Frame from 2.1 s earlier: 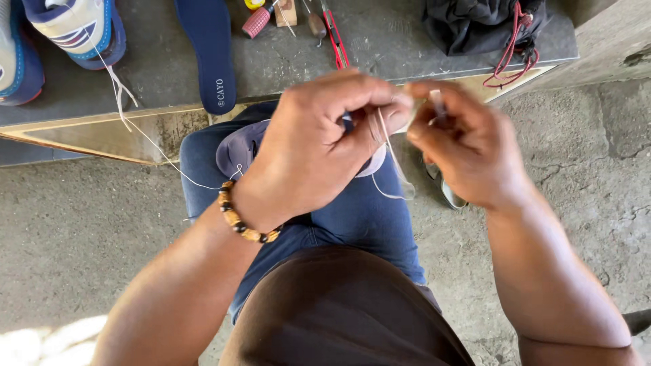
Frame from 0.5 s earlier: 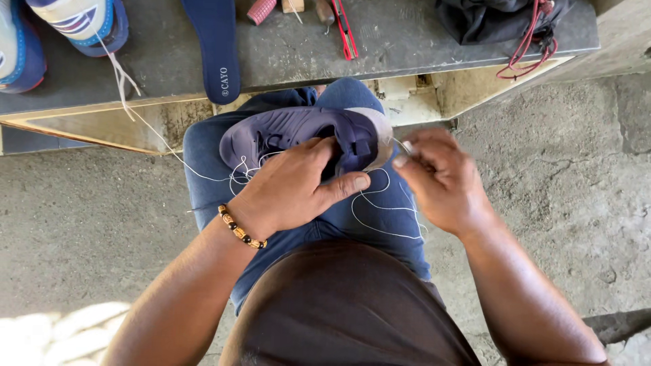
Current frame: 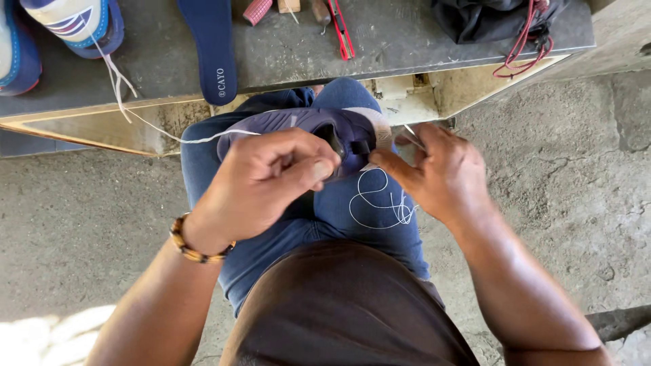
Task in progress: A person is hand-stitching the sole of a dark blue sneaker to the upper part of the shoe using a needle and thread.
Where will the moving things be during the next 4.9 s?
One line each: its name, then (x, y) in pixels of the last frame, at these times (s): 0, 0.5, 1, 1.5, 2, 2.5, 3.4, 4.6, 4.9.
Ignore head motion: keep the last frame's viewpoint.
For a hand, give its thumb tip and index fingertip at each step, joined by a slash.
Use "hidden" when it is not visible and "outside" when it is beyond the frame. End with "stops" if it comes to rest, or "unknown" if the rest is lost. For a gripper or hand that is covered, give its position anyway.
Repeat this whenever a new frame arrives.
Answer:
dark blue sneaker: (310, 124) (308, 147) (304, 133) (302, 129) (308, 126) (307, 125) (300, 128) (335, 120) (306, 123)
stitching awl needle: (415, 139) (404, 139) (425, 143) (416, 145) (406, 163) (405, 161) (387, 147) (394, 145) (395, 147)
left hand: (327, 166)/(333, 168) (277, 155)/(252, 175) (354, 177)/(340, 168) (349, 160)/(339, 157) (348, 170)/(363, 150) (347, 169)/(362, 151) (353, 168)/(345, 149) (317, 145)/(324, 147) (329, 153)/(338, 153)
right hand: (373, 159)/(406, 149) (367, 149)/(402, 155) (386, 144)/(388, 121) (398, 146)/(388, 135) (405, 172)/(391, 145) (414, 174)/(392, 147) (395, 146)/(385, 146) (396, 147)/(403, 141) (387, 152)/(397, 142)

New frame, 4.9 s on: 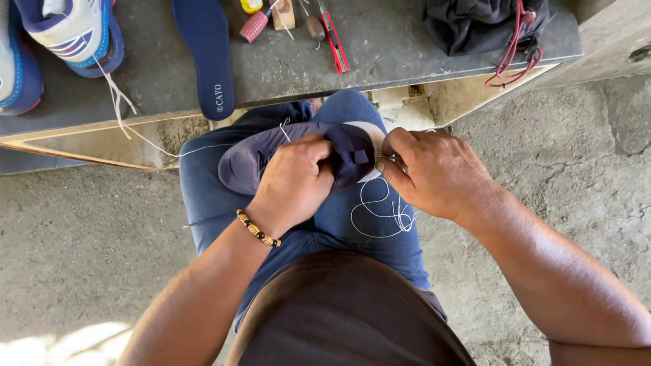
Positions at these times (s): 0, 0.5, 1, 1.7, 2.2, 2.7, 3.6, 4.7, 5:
dark blue sneaker: (301, 136) (300, 135) (299, 139) (312, 157) (312, 157) (341, 152) (289, 172) stops
stitching awl needle: (389, 158) (405, 159) (421, 161) (401, 148) (407, 159) (426, 170) (449, 180) (448, 300) (460, 182)
white thread: (382, 207) (382, 205) (383, 204) (384, 201) (386, 202) (385, 199) (401, 194) (373, 249) (367, 226)
left hand: (325, 165)/(333, 165) (326, 169)/(332, 164) (324, 176)/(328, 169) (267, 150)/(275, 142) (270, 153)/(279, 146) (329, 156)/(328, 129) (373, 187)/(403, 135) (382, 234)/(383, 231) (359, 310)/(366, 311)
right hand: (381, 163)/(390, 153) (378, 157)/(426, 154) (379, 170)/(396, 169) (416, 149)/(405, 144) (427, 160)/(411, 154) (436, 182)/(418, 175) (414, 191)/(398, 185) (422, 317)/(388, 304) (432, 197)/(418, 192)

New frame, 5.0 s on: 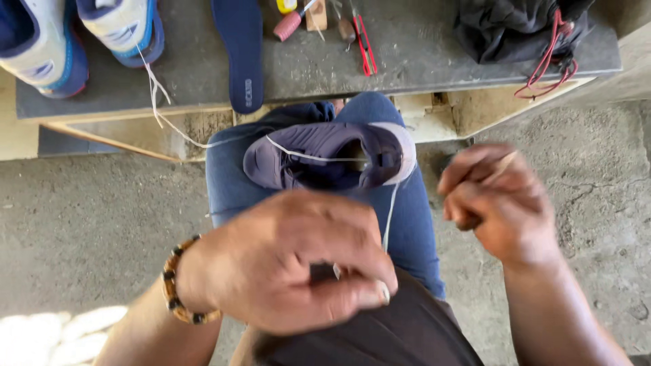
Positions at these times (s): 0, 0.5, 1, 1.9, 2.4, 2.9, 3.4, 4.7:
dark blue sneaker: (325, 156) (325, 156) (334, 136) (375, 129) (345, 153) (344, 136) (372, 142) (352, 143)
stitching awl needle: (486, 183) (421, 312) (417, 178) (453, 146) (431, 134) (464, 140) (434, 168) (409, 161)
white thread: (390, 219) (385, 235) (391, 249) (391, 228) stops
left hand: (384, 290)/(390, 293) (367, 177)/(368, 175) (384, 174)/(362, 175) (362, 162)/(364, 161) (333, 176)/(304, 197) (402, 186)/(373, 170) (376, 164)/(373, 162) (367, 179)/(379, 168)
right hand: (455, 197)/(442, 191) (390, 331)/(358, 311) (391, 180)/(411, 168) (422, 153)/(429, 121) (395, 150)/(429, 154) (449, 142)/(444, 148) (429, 185)/(422, 154) (437, 167)/(409, 165)

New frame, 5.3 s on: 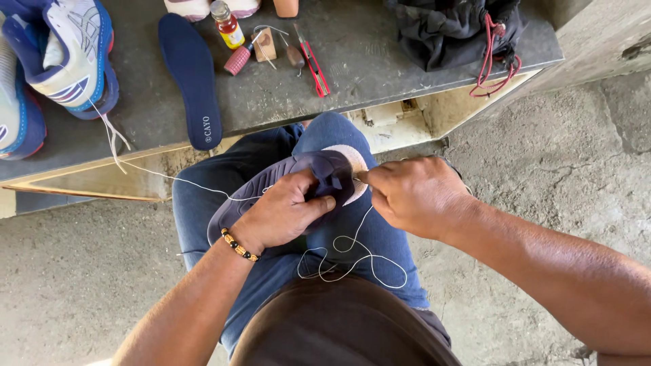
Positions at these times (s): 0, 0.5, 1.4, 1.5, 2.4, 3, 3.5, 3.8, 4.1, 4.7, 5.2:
dark blue sneaker: (300, 171) (290, 172) (289, 169) (289, 168) (294, 193) (294, 193) (294, 193) (317, 170) (272, 211) stops
stitching awl needle: (358, 180) (362, 179) (368, 175) (369, 176) (407, 193) (386, 175) (412, 189) (452, 226) (539, 280) (398, 169) (416, 176)
white thread: (356, 249) (356, 249) (355, 246) (356, 247) (358, 244) (356, 244) (356, 244) (393, 193) (481, 201) (345, 205) (361, 238)
left hand: (329, 203)/(340, 180) (333, 207)/(329, 194) (319, 201)/(319, 198) (320, 202)/(318, 197) (256, 204)/(269, 190) (224, 207)/(235, 195) (229, 201)/(234, 190) (322, 207)/(324, 174) (409, 194)/(392, 196) (317, 172)/(329, 167) outside/(395, 354)
right hand: (373, 188)/(380, 191) (367, 180)/(374, 183) (367, 179)/(376, 171) (369, 178)/(378, 170) (397, 181)/(388, 180) (393, 172)/(381, 170) (413, 187)/(394, 186) (463, 228)/(431, 217) (604, 308)/(583, 180) (421, 179)/(405, 156) (397, 184)/(385, 178)

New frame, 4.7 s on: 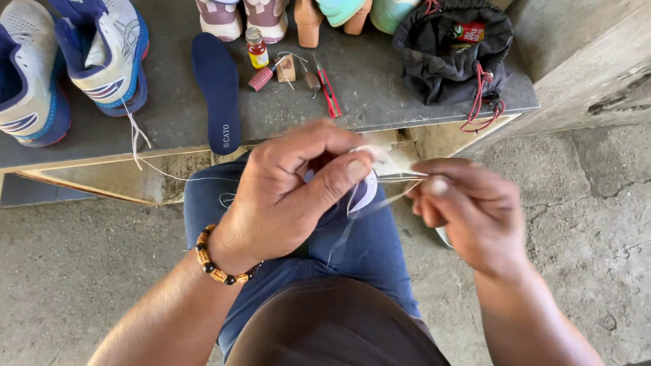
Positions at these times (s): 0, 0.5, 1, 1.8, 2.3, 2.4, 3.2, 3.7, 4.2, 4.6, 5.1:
dark blue sneaker: (336, 208) (336, 208) (336, 208) (336, 208) (319, 183) (320, 183) (330, 194) (306, 206) (352, 196) (341, 207) (347, 206)
stitching awl needle: (412, 177) (420, 190) (400, 196) (562, 296) (387, 210) (394, 204) (395, 182) (395, 188) (402, 195) (386, 187) (397, 207)
white thread: (371, 198) (378, 231) (376, 235) (390, 277) (385, 273) (385, 273) (399, 275) stops
left hand: (364, 163)/(369, 162) (406, 332)/(408, 323) (410, 335)/(409, 327) (366, 259)/(369, 243) (354, 208)/(327, 207) (348, 206)/(322, 209) (321, 206)/(305, 207) (293, 230)/(275, 244) (362, 216)/(339, 212) (354, 222)/(350, 218) (354, 218)/(354, 214)
right hand: (430, 186)/(418, 167) (404, 195)/(392, 190) (379, 203)/(382, 211) (540, 343)/(528, 337) (369, 215)/(377, 206) (376, 210)/(377, 206) (362, 194)/(392, 195) (376, 192)/(385, 188) (390, 202)/(387, 183) (381, 196)/(376, 180) (398, 215)/(383, 195)

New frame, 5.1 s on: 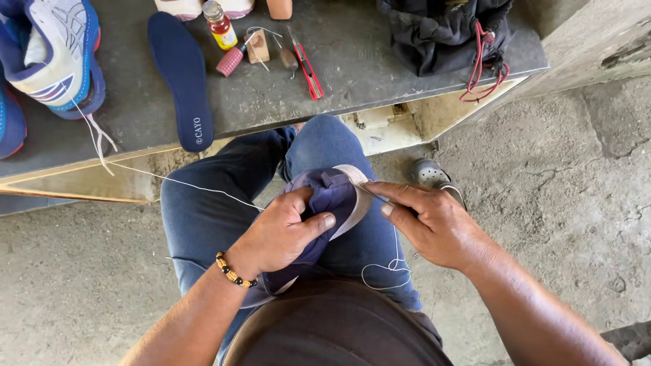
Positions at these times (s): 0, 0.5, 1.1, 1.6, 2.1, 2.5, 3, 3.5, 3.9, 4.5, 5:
dark blue sneaker: (317, 208) (322, 204) (318, 204) (312, 206) (290, 244) (290, 244) (322, 216) (320, 219) (317, 212) (286, 239) (319, 227)
stitching awl needle: (381, 198) (384, 201) (366, 197) (364, 194) (362, 192) (360, 193) (367, 196) (382, 194) (414, 173) (375, 188) (380, 195)
left hand: (335, 213)/(335, 208) (336, 210)/(339, 204) (331, 221)/(322, 222) (329, 224)/(328, 221) (250, 220)/(244, 227) (313, 211)/(321, 207) (319, 213)/(315, 217) (312, 213)/(309, 214) (307, 212)/(301, 212) (225, 201)/(234, 191) (321, 229)/(321, 205)
right hand: (384, 207)/(365, 185) (392, 210)/(369, 190) (394, 206)/(365, 195) (361, 204)/(373, 206) (367, 197)/(368, 188) (362, 196)/(373, 188) (358, 201)/(371, 192) (357, 193)/(395, 195) (406, 188)/(403, 202) (355, 199)/(367, 198) (380, 200)/(369, 192)

